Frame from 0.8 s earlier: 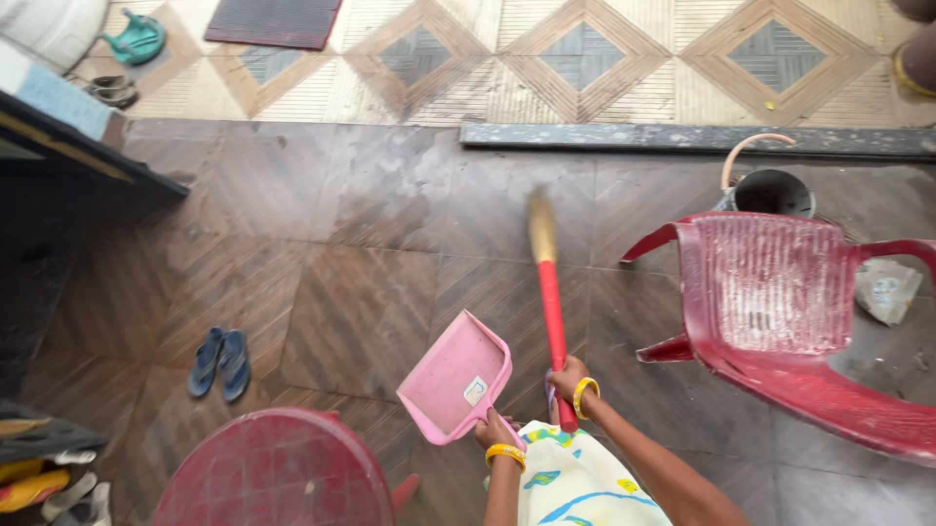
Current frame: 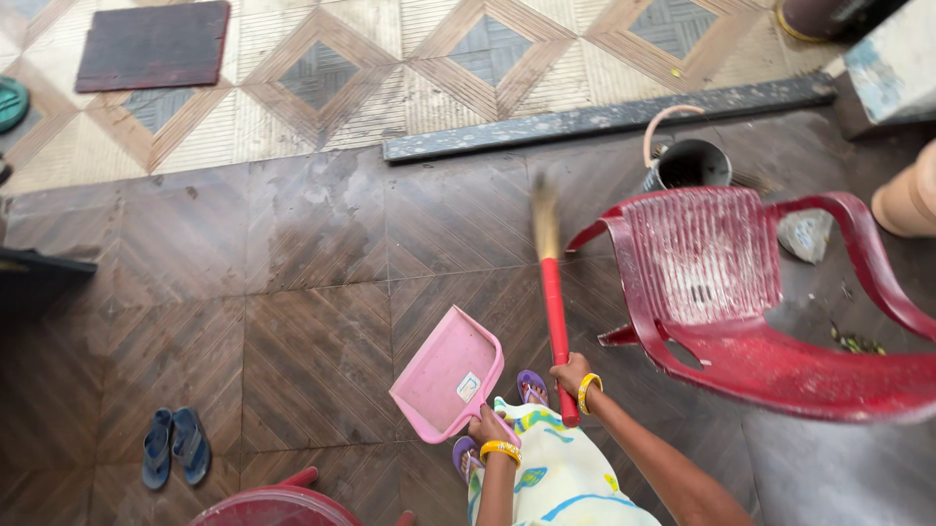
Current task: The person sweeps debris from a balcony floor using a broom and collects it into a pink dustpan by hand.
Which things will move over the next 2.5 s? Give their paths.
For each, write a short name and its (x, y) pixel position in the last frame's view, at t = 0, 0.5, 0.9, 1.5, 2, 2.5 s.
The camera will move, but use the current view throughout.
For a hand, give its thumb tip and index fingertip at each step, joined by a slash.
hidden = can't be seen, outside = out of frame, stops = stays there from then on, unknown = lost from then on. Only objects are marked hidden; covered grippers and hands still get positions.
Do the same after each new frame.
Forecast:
pink plastic dustpan: (448, 376) (449, 366) (475, 392) (554, 456) (563, 456) (565, 437)
grass broom with red handle: (553, 297) (562, 348) (579, 415) outside outside outside
left hand: (482, 398)/(491, 403) (471, 403)/(476, 410) (490, 430)/(490, 438) (556, 513)/(552, 517) (561, 515)/(558, 516) (560, 490)/(559, 494)
right hand: (549, 368)/(555, 365) (555, 434)/(566, 430) (570, 514)/(585, 509) outside outside outside

